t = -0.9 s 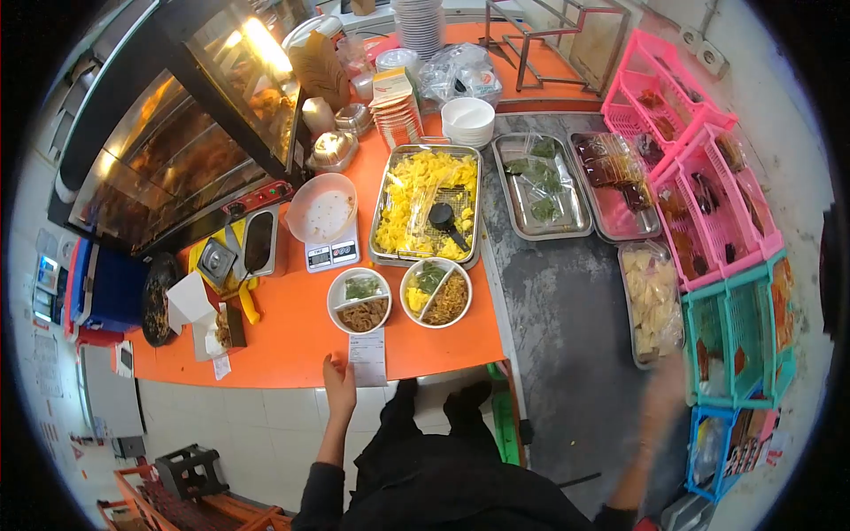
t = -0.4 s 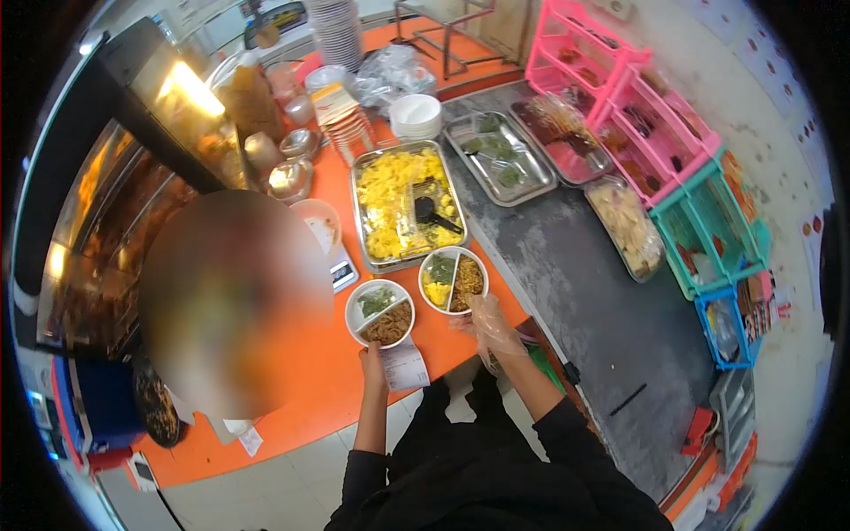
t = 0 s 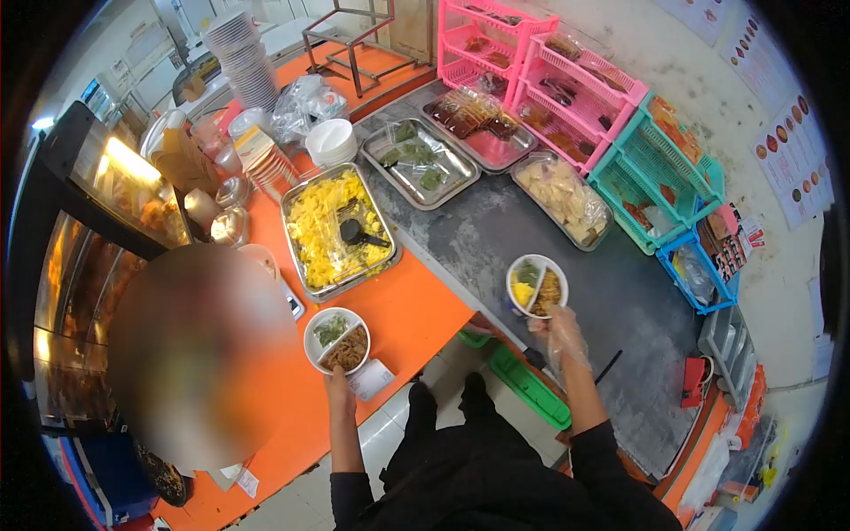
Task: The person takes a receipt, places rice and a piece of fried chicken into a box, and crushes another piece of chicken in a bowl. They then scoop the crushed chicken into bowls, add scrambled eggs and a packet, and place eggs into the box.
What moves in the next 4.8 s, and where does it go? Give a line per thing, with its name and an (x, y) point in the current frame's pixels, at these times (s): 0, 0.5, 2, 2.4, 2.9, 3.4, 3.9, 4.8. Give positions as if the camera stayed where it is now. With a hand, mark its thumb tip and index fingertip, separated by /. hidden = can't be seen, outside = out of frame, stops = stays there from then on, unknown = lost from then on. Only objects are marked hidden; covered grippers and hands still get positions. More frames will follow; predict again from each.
white divided bowl with chicken and green packet: (337, 341) (494, 304) (535, 287) stops
white divided bowl with chicken, egg and packet: (537, 285) (573, 258) stops
long paper receipt: (371, 380) (492, 362) (518, 326) stops
white takeaway box with rice and fried chicken: hidden hidden (253, 451) (337, 381) (325, 344) stops
small paper receipt: (247, 483) (247, 483) (268, 484) (317, 421) (347, 388) stops
black serving scoop: (355, 232) (355, 232) (355, 232) (355, 232) (355, 232) (346, 228) (343, 196) (347, 246)
left hand: (338, 365)/(338, 353) (476, 327)/(482, 330) (268, 486)/(258, 483) (318, 430)/(303, 423) (340, 397)/(329, 391) (380, 287)/(388, 287) (365, 271)/(368, 289) (354, 268)/(360, 285)
right hand: (543, 304)/(537, 302) (586, 273)/(576, 277) (275, 453)/(279, 445) (368, 386)/(372, 379) (362, 318)/(367, 320) (363, 231)/(343, 216) (358, 208)/(346, 187) (362, 244)/(350, 244)

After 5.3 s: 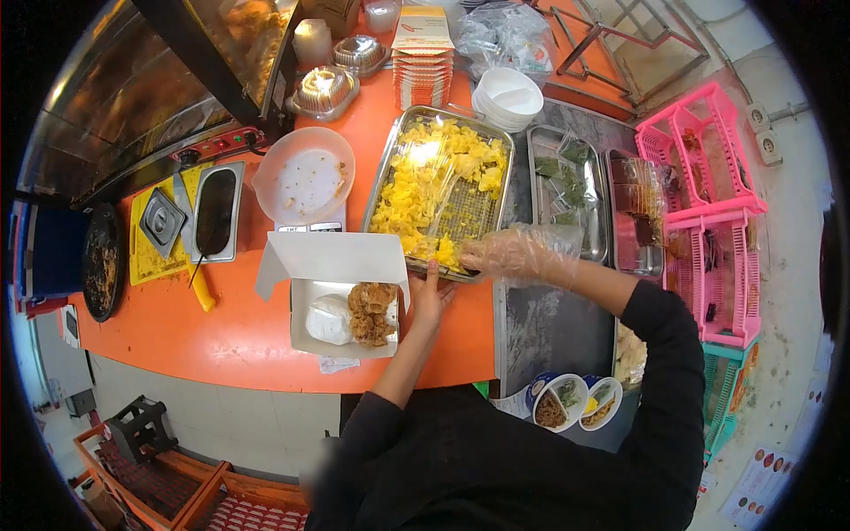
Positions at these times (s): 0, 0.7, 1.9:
black serving scoop: (433, 262) (408, 325) (451, 231)
portion of scrambled eggs: (450, 254) (417, 324) (310, 321)
left hand: (432, 256)/(415, 264) (287, 369)/(288, 353) (292, 326)/(300, 301)
right hand: (484, 276)/(468, 254) (402, 326)/(404, 317) (480, 245)/(487, 217)

